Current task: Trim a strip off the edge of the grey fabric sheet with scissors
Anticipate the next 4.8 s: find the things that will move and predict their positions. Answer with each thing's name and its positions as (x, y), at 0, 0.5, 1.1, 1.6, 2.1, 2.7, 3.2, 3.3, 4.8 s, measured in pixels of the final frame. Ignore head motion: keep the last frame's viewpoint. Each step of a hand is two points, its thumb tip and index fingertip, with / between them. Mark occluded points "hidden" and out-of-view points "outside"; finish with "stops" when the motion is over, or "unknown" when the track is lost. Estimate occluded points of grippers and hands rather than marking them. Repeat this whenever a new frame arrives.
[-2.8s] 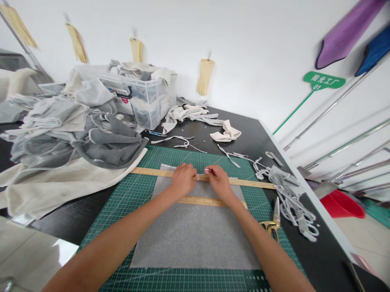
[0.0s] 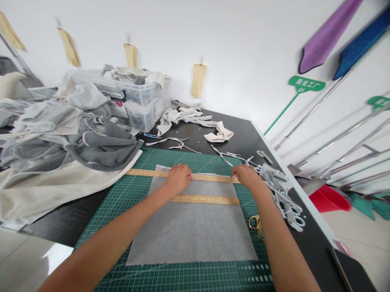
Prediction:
pink tailor's chalk: (234, 175) (207, 172) (221, 173) (218, 170) (192, 178) (192, 177) (184, 167) (184, 169) (182, 172)
left hand: (191, 176)/(189, 179) (192, 177)/(189, 179) (192, 176)/(189, 179) (192, 176)/(189, 180) (196, 182)/(189, 180) (191, 177)/(190, 179) (184, 166)/(185, 169) (184, 167)/(187, 170) (180, 171)/(182, 174)
right hand: (238, 174)/(235, 177) (211, 173)/(205, 173) (225, 174)/(222, 178) (220, 170)/(216, 171) (196, 176)/(194, 178) (198, 177)/(194, 177) (200, 180)/(194, 183) stops

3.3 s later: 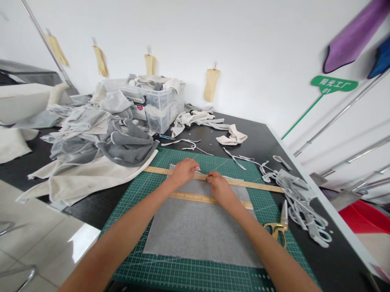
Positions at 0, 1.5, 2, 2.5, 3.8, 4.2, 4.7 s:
pink tailor's chalk: (197, 170) (195, 172) hidden hidden hidden (194, 159) (191, 157)
left hand: (196, 168)/(199, 171) (193, 171)/(194, 174) (193, 171)/(195, 175) (191, 172)/(192, 174) (171, 165)/(174, 167) (193, 157)/(194, 159) (190, 156)/(191, 158)
right hand: (213, 182)/(205, 184) (212, 183)/(207, 183) (211, 183)/(207, 183) (210, 184)/(207, 184) (213, 180)/(210, 181) (216, 178)/(213, 180) (223, 176)/(218, 174)

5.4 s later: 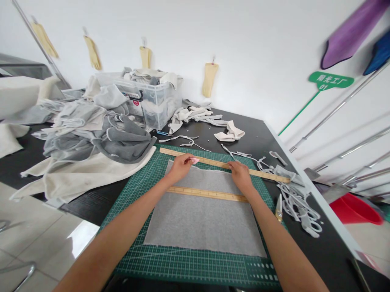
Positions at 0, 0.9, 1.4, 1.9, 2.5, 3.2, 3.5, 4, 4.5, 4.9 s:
grey fabric sheet: (205, 207) (205, 207) (205, 207) (191, 201) (182, 183) (191, 185) (187, 188) (210, 182) stops
short wooden ruler: (207, 194) (207, 194) (207, 194) (196, 186) (211, 160) (257, 170) stops
pink tailor's chalk: (194, 161) (209, 166) (247, 165) stops
left hand: (195, 160)/(196, 161) (205, 172)/(206, 159) (196, 171)/(194, 172) (185, 160)/(186, 163) (171, 149)/(171, 151) (191, 161)/(189, 164) (187, 157)/(184, 164) (194, 169)/(186, 173) (190, 174)/(188, 168) (192, 176)/(190, 169)
right hand: (231, 166)/(226, 165) (215, 166)/(214, 167) (247, 163)/(249, 167) (218, 182)/(217, 174) (235, 170)/(236, 170) (259, 169)/(261, 170) (216, 183)/(220, 176) (235, 159)/(242, 150) (214, 179)/(215, 174) (247, 211)/(249, 201)

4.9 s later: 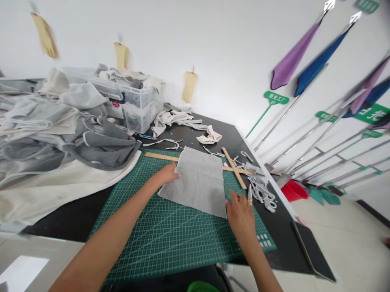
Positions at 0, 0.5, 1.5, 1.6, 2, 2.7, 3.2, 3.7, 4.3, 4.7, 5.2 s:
grey fabric sheet: (199, 179) (200, 181) (199, 193) (200, 193) (199, 193) (196, 198) stops
gold-handled scissors: (250, 200) (250, 208) (247, 274) (246, 281) outside outside outside outside outside outside outside
left hand: (181, 177)/(178, 171) (180, 179)/(178, 173) (170, 237)/(179, 215) (167, 234)/(178, 219) (167, 238)/(175, 232) (165, 258)/(174, 255) (167, 255)/(174, 252) (163, 261)/(173, 256) stops
right hand: (229, 201)/(230, 193) (244, 218)/(244, 219) (254, 285)/(245, 268) (255, 290)/(239, 279) outside outside outside outside outside outside outside

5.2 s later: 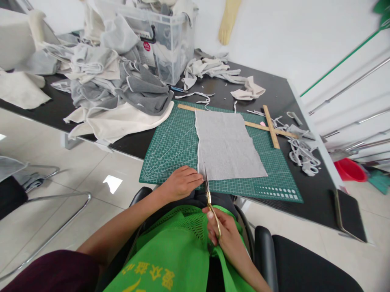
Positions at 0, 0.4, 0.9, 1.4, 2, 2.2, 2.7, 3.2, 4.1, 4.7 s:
gold-handled scissors: (209, 200) (209, 200) (210, 199) (208, 193) (208, 195) (209, 196) (209, 196) (209, 197) (207, 192) (208, 192)
right hand: (208, 210)/(202, 217) (207, 212)/(201, 218) (211, 208)/(203, 214) (209, 200)/(203, 207) (207, 204)/(208, 216) (208, 205)/(207, 216) (210, 204)/(206, 214) (208, 207)/(205, 217) (208, 197)/(202, 205) (208, 200)/(205, 210)

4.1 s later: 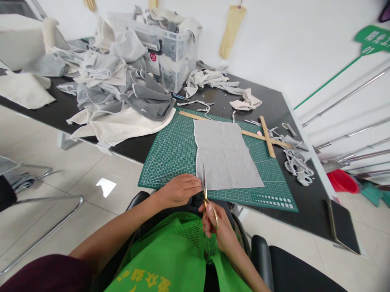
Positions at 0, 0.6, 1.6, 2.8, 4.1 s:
gold-handled scissors: (205, 198) (206, 198) (208, 213) (205, 202) (205, 203)
right hand: (206, 203)/(200, 212) (206, 207)/(202, 217) (210, 222)/(203, 229) (206, 208)/(201, 216) (206, 210)/(201, 220)

